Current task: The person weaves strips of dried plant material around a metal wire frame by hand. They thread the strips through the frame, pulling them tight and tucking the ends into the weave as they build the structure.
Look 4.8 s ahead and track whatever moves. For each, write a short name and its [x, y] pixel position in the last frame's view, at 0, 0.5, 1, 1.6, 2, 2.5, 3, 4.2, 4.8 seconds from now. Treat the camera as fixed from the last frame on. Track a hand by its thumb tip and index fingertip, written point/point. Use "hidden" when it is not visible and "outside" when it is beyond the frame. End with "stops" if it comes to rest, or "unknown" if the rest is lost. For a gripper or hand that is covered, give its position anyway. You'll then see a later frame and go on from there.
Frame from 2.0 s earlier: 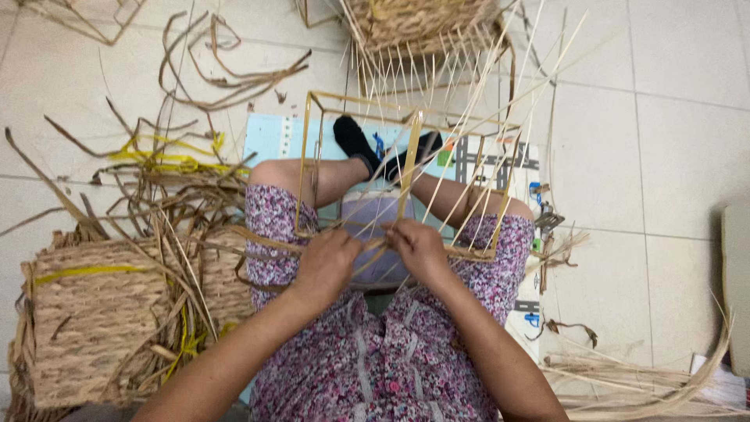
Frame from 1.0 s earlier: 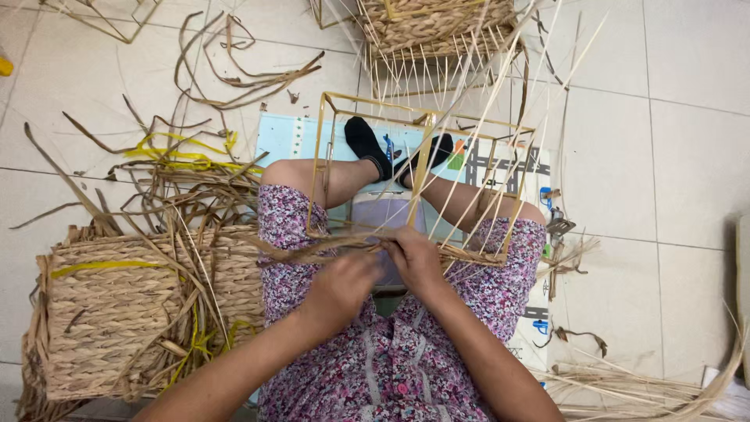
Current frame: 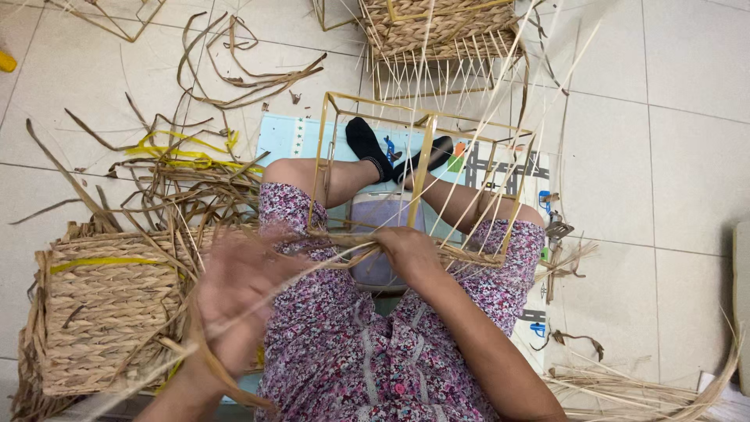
dried brown plant strip: hidden hidden [171, 323] [184, 288] [289, 285] [293, 263] [294, 259] [310, 250] [279, 264]
left hand: [276, 307]/[270, 250] [310, 250]/[317, 238] [147, 317]/[133, 311] [144, 236]/[141, 233] [249, 295]/[257, 281] [366, 250]/[368, 245] [382, 249]/[380, 245] [387, 290]/[370, 251] [371, 233]/[364, 231]
right hand: [374, 240]/[375, 240] [381, 248]/[380, 240] [389, 232]/[387, 229] [404, 263]/[402, 256] [342, 284]/[341, 276] [402, 243]/[401, 233] [392, 264]/[384, 255] [395, 225]/[396, 229] [378, 247]/[381, 230]

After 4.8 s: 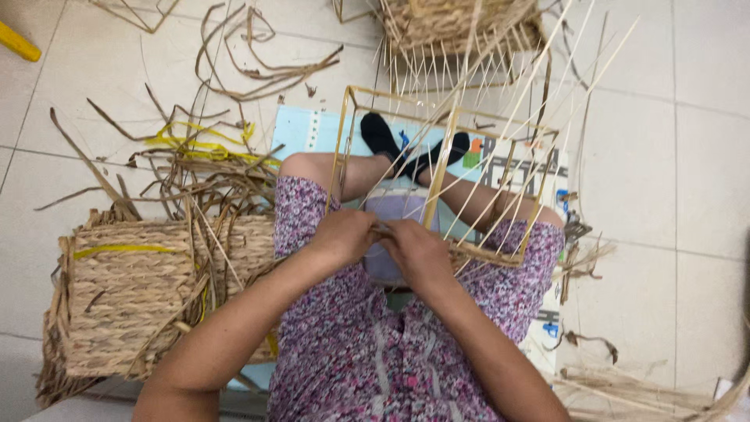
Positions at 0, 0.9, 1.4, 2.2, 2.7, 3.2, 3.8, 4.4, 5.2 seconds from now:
dried brown plant strip: [287, 260] [337, 227] [328, 268] [330, 267] [323, 270] [335, 255] [292, 242] [271, 237] [321, 232]
left hand: [378, 232]/[372, 229] [368, 246]/[385, 222] [382, 242]/[376, 236] [320, 286]/[318, 239] [286, 230]/[292, 210] [325, 248]/[328, 237] [347, 260]/[351, 249] [348, 228]/[339, 220] [376, 229]/[374, 228]
right hand: [386, 246]/[389, 229] [391, 244]/[393, 237] [396, 254]/[389, 246] [376, 236]/[381, 229] [377, 244]/[374, 235] [382, 232]/[377, 227] [380, 226]/[383, 228] [375, 232]/[385, 230] [378, 248]/[381, 239]

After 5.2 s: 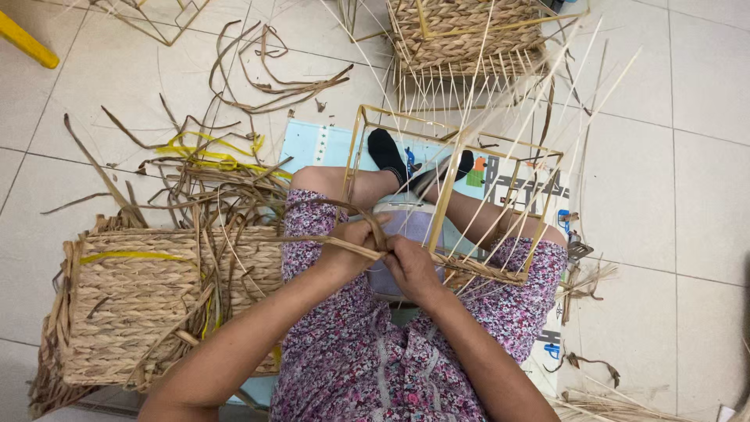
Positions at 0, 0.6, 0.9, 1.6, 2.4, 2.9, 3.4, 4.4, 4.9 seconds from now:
dried brown plant strip: [328, 240] [286, 258] [340, 268] [350, 240] [332, 223] [325, 237] [335, 253] [349, 256] [352, 256]
left hand: [383, 239]/[381, 237] [326, 274]/[339, 238] [336, 245]/[343, 237] [342, 234]/[343, 234] [368, 247]/[372, 219] [320, 231]/[343, 230] [321, 242]/[321, 238] [344, 282]/[339, 238] [342, 272]/[335, 275]
right hand: [384, 257]/[387, 248] [368, 240]/[367, 235] [371, 244]/[368, 237] [379, 230]/[393, 225] [372, 254]/[374, 245] [356, 237]/[353, 230] [364, 227]/[363, 226] stops

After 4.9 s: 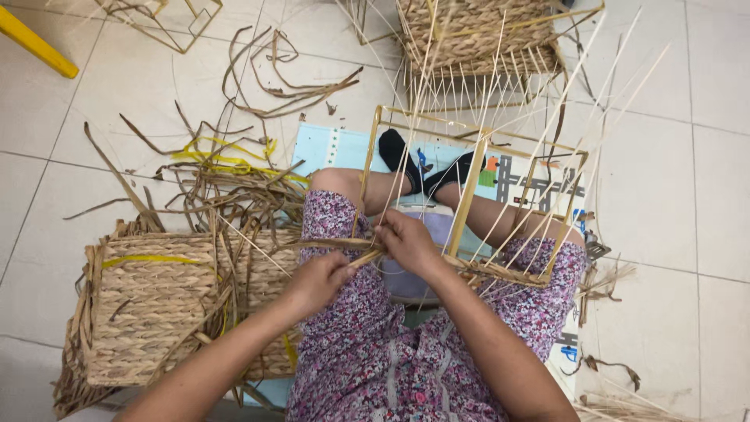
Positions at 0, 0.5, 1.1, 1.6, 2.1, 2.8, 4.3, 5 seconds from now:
dried brown plant strip: [361, 258] [355, 240] [325, 209] [349, 151] [330, 223] [301, 229] [446, 307] [381, 310]
left hand: [352, 274]/[344, 277] [334, 234]/[334, 228] [341, 239]/[340, 233] [353, 220]/[359, 204] [325, 206]/[326, 200] [248, 210]/[257, 209] [345, 236]/[349, 212] [370, 233]/[379, 230]
right hand: [378, 230]/[377, 227] [377, 232]/[381, 226] [360, 238]/[364, 229] [361, 237]/[356, 231] [361, 233]/[361, 209] [363, 232]/[367, 199] [384, 224]/[364, 210] [392, 327]/[389, 306]

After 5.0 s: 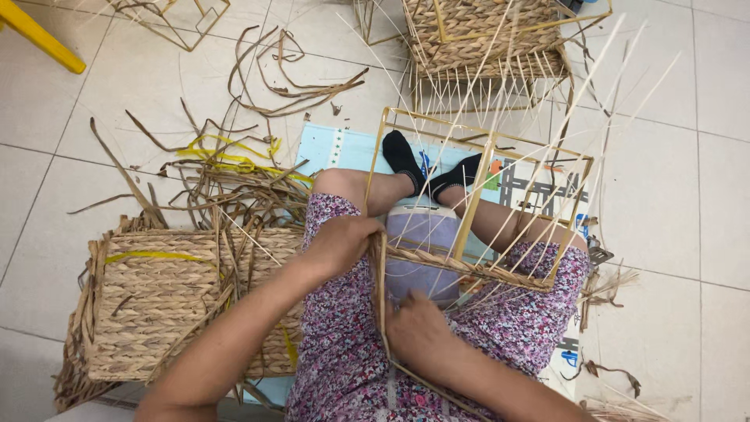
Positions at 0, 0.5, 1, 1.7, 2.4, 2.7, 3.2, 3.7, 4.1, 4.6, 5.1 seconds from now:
gold wire basket frame with pale spokes: [473, 202] [479, 199] [473, 208] [473, 200] [475, 198] [476, 200] [471, 197] [465, 198] [460, 200] [451, 202] [457, 202]
dried brown plant strip: [382, 311] [377, 304] [399, 301] [398, 278] [414, 249] [427, 239] [429, 262] [427, 275] [426, 285] [400, 264] [456, 316]
dried brown plant strip: hidden hidden hidden hidden hidden hidden hidden hidden [224, 222] [229, 232] [74, 262]
left hand: [372, 233]/[380, 231] [367, 242]/[373, 235] [374, 237]/[375, 222] [382, 233]/[375, 236] [394, 246]/[393, 240] [390, 249]/[390, 241] [391, 245]/[395, 242] [391, 247]/[390, 245] [232, 202]/[232, 201] [243, 257]/[237, 253] [167, 266]/[158, 268]
right hand: [392, 327]/[390, 307] [391, 243]/[400, 229] [384, 254]/[373, 248] [404, 262]/[407, 259] [437, 237]/[433, 222] [412, 246]/[400, 241] [450, 265]/[444, 251] [410, 267]/[409, 257] [457, 264]/[466, 253] [414, 291]/[418, 282] [346, 310]/[344, 289]

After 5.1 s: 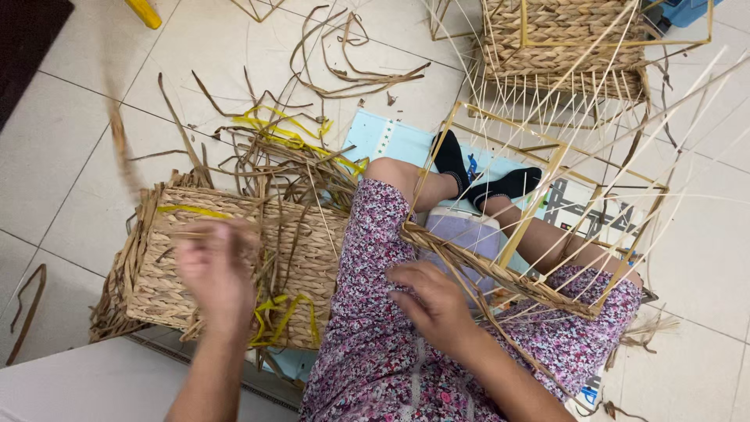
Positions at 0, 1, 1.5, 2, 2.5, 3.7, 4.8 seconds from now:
gold wire basket frame with pale spokes: [533, 211] [533, 211] [556, 204] [553, 207] [551, 208] [541, 205] [549, 210]
dried brown plant strip: [146, 205] [536, 299] [571, 308] [564, 299] [569, 301] [579, 309] [580, 311]
left hand: [225, 223]/[218, 224] [407, 259]/[409, 254] [444, 235]/[450, 217] [434, 245]/[446, 241] [444, 237]/[450, 235] [446, 249]/[454, 246] [473, 262]/[479, 252]
right hand: [389, 296]/[390, 275] [694, 336]/[716, 308] [488, 268]/[493, 260] [442, 240]/[449, 235] [479, 272]/[485, 268] [542, 250]/[576, 227] [492, 264]/[491, 250]

